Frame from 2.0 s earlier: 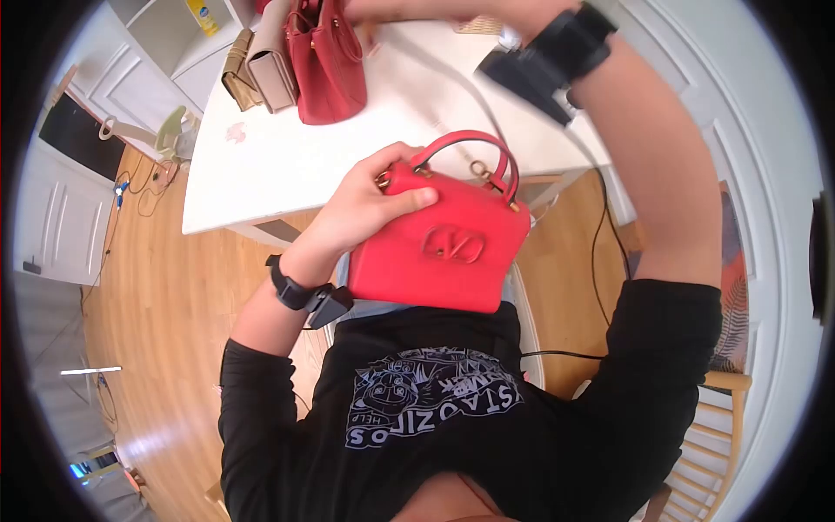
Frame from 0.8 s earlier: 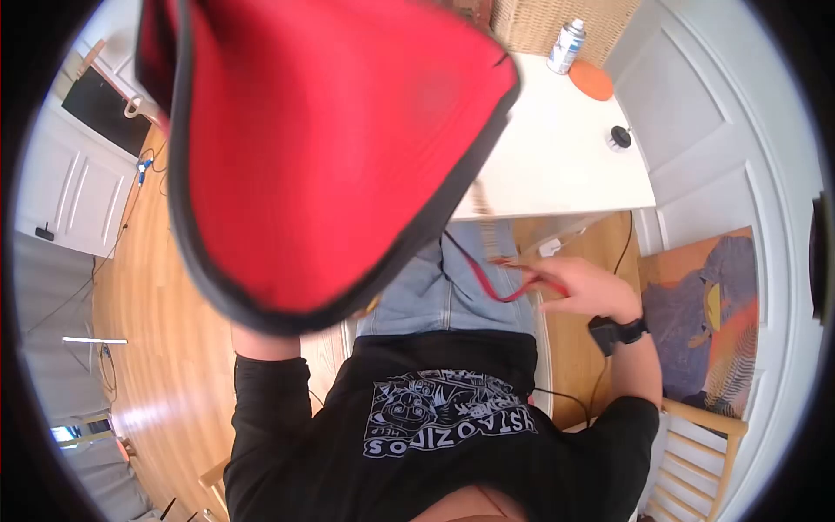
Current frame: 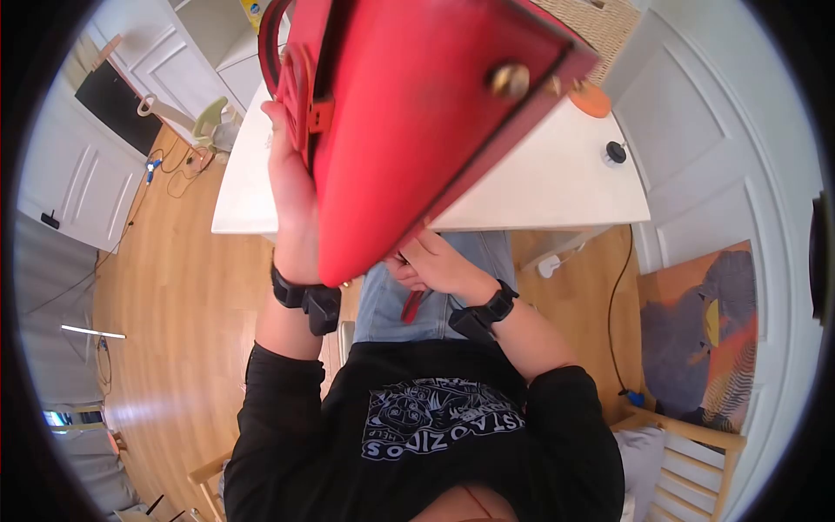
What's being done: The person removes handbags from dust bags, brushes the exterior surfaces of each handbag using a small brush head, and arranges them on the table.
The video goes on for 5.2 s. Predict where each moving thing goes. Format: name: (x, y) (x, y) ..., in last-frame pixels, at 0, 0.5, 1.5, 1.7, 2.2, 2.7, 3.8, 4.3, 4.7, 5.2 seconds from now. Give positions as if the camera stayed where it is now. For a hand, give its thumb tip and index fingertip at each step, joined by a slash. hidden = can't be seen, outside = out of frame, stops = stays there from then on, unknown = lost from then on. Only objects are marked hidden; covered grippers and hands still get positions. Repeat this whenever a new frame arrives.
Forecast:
bright red V-logo handbag with strap: (417, 117) (323, 116) (442, 176) (444, 202) (436, 159) (447, 146) (437, 132) (450, 124) (456, 128) (466, 130)
left hand: (239, 109)/(298, 66) (269, 120)/(230, 120) (456, 209)/(421, 198) (457, 220)/(434, 219) (425, 217)/(411, 178) (437, 163)/(412, 121) (453, 85)/(458, 50) (449, 92)/(473, 57) (442, 87)/(453, 59) (427, 88)/(459, 73)
right hand: (393, 238)/(377, 253) (488, 274)/(498, 253) (458, 191)/(441, 103) (442, 166)/(430, 117) (501, 184)/(498, 142) (463, 102)/(461, 57) (435, 102)/(434, 65) (459, 97)/(464, 48) (455, 88)/(462, 62) (476, 91)/(472, 64)

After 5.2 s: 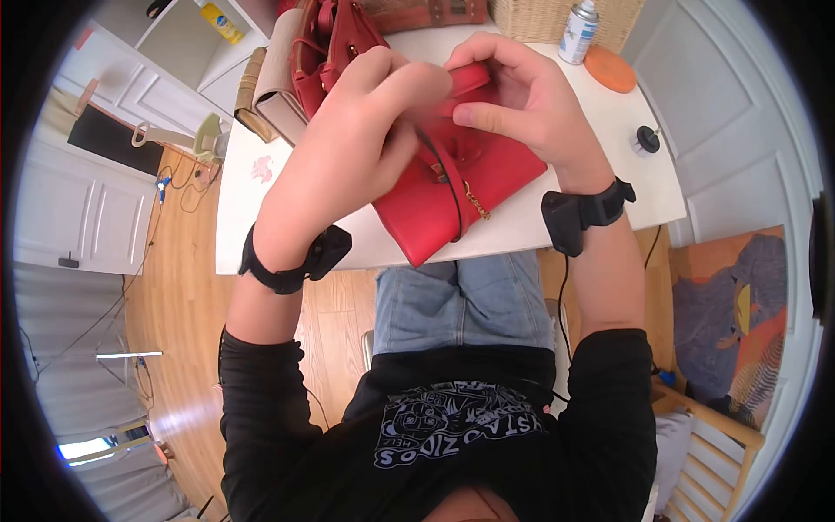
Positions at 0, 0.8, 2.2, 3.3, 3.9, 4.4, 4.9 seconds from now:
bright red V-logo handbag with strap: (450, 170) (448, 171) (416, 174) (403, 173) (403, 173) (410, 168) (400, 173)
left hand: (391, 115)/(429, 88) (411, 94)/(399, 65) (373, 142)/(329, 170) (340, 148)/(325, 83) (369, 129)/(342, 103) (349, 121)/(335, 92) (337, 115)/(326, 96)
right hand: (457, 112)/(447, 68) (438, 77)/(436, 74) (435, 79)/(427, 79) (375, 116)/(350, 90) (369, 103)/(362, 83) (373, 98)/(351, 60) (376, 116)/(341, 101)

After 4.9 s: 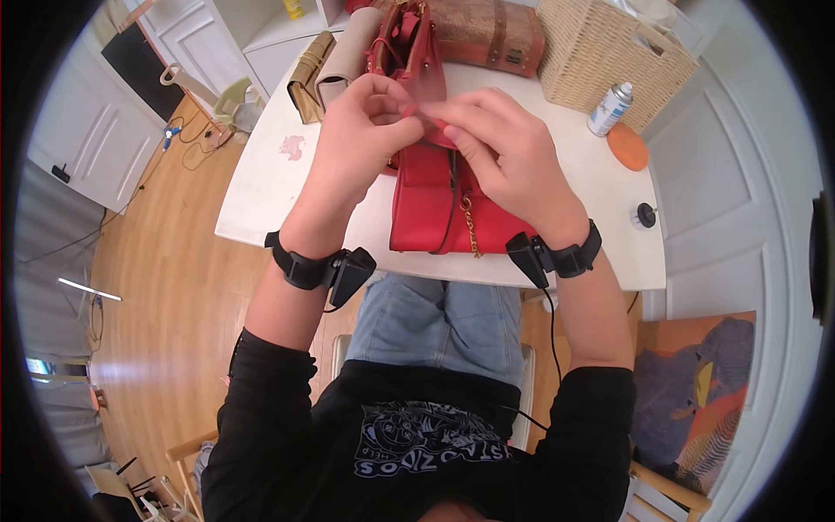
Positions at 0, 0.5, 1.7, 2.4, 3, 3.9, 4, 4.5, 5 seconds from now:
left hand: (415, 122)/(409, 101) (422, 131)/(412, 94) (417, 118)/(433, 92) (427, 124)/(431, 108) (419, 114)/(431, 100) (447, 124)/(449, 100) (449, 129)/(454, 110) (412, 80)/(421, 76) (422, 98)/(427, 88)
right hand: (456, 135)/(435, 111) (460, 140)/(443, 128) (454, 127)/(443, 98) (477, 130)/(438, 114) (456, 135)/(460, 106) (482, 132)/(480, 111) (482, 135)/(485, 108) (463, 163)/(482, 120) (481, 160)/(486, 98)

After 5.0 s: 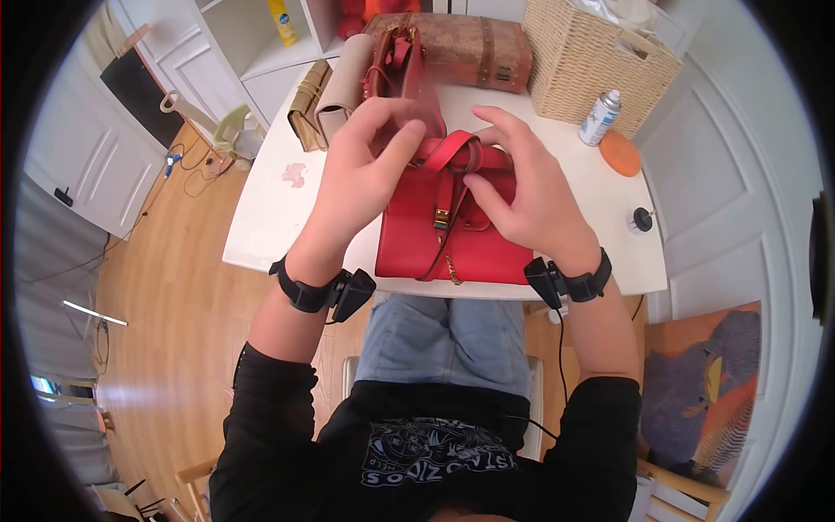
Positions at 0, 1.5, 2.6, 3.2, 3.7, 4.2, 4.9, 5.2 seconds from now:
bright red V-logo handbag with strap: (454, 215) (451, 216) (471, 210) (470, 217) (471, 220) (476, 224) stops
left hand: (416, 125)/(420, 115) (452, 60)/(476, 57) (461, 174)/(456, 151) (451, 174)/(456, 153) (460, 191)/(457, 168) (443, 207)/(467, 173) (448, 191)/(450, 143) (440, 190)/(447, 149)
right hand: (475, 181)/(475, 121) (482, 141)/(473, 92) (505, 188)/(502, 173) (508, 221)/(475, 190) (516, 188)/(503, 177) (495, 183)/(515, 175) (487, 183)/(508, 170) (486, 179)/(504, 163)

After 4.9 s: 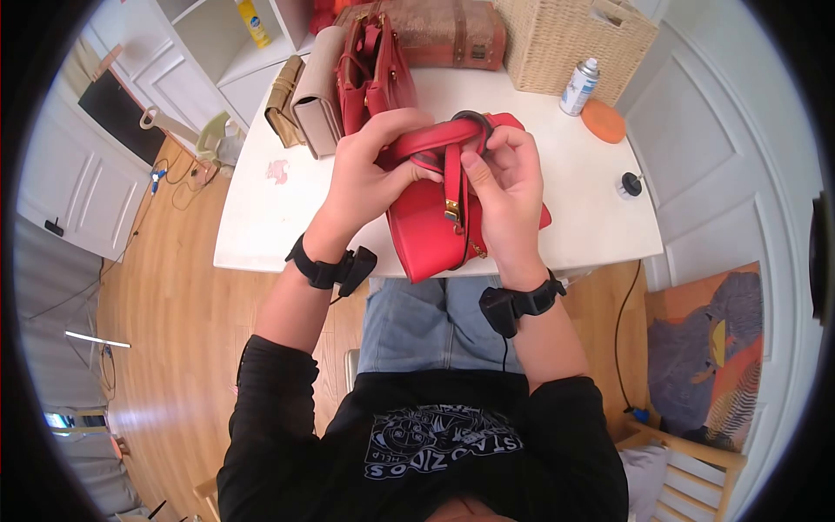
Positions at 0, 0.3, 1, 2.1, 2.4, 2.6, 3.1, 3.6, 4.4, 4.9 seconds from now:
bright red V-logo handbag with strap: (457, 198) (456, 200) (455, 199) (457, 206) (457, 206) (456, 205) (469, 186) (474, 195) (479, 209) (472, 212)
left hand: (429, 167)/(426, 119) (420, 166)/(423, 125) (439, 152)/(464, 107) (438, 163)/(458, 144) (415, 149)/(417, 137) (395, 135)/(400, 127) (459, 120)/(446, 122) (458, 138)/(444, 136) (471, 157)/(472, 130) (459, 150)/(476, 129)
right hand: (467, 154)/(487, 139) (465, 151)/(483, 134) (462, 152)/(476, 140) (472, 160)/(488, 135) (447, 185)/(469, 120) (454, 192)/(464, 121) (479, 165)/(505, 122) (478, 166)/(494, 141) (506, 152)/(499, 135) (495, 177)/(486, 155)

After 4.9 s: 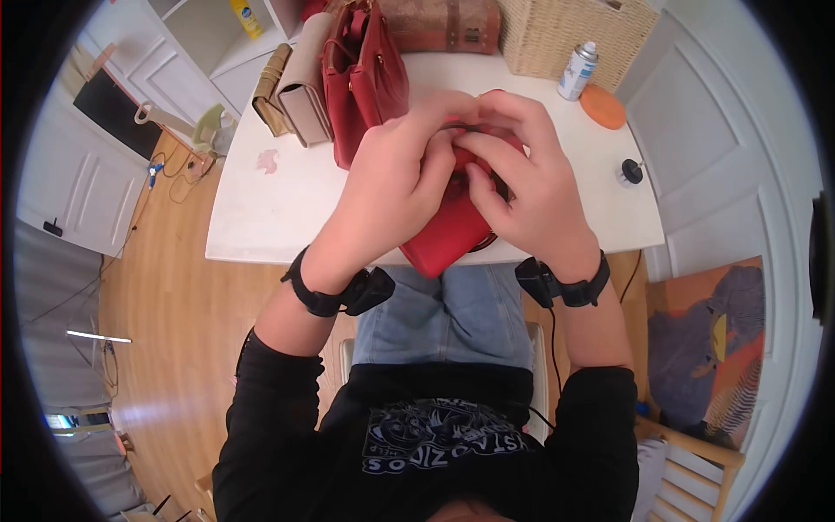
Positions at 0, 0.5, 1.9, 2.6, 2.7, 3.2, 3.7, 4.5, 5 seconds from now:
bright red V-logo handbag with strap: (457, 198) (445, 203) (448, 192) (451, 182) (448, 181) (451, 178) (447, 177) (450, 176) (454, 174)
left hand: (442, 132)/(460, 109) (445, 170)/(456, 120) (407, 142)/(406, 114) (395, 161)/(401, 149) (392, 176)/(394, 163) (428, 198)/(437, 182) (443, 227)/(449, 198) (442, 248)/(456, 194) (405, 210)/(416, 176)
right hand: (482, 160)/(471, 137) (467, 160)/(466, 139) (482, 129)/(476, 102) (485, 182)/(481, 142) (484, 181)/(481, 142) (486, 182)/(485, 147) (482, 183)/(485, 143) (489, 182)/(491, 142) (480, 189)/(492, 149)

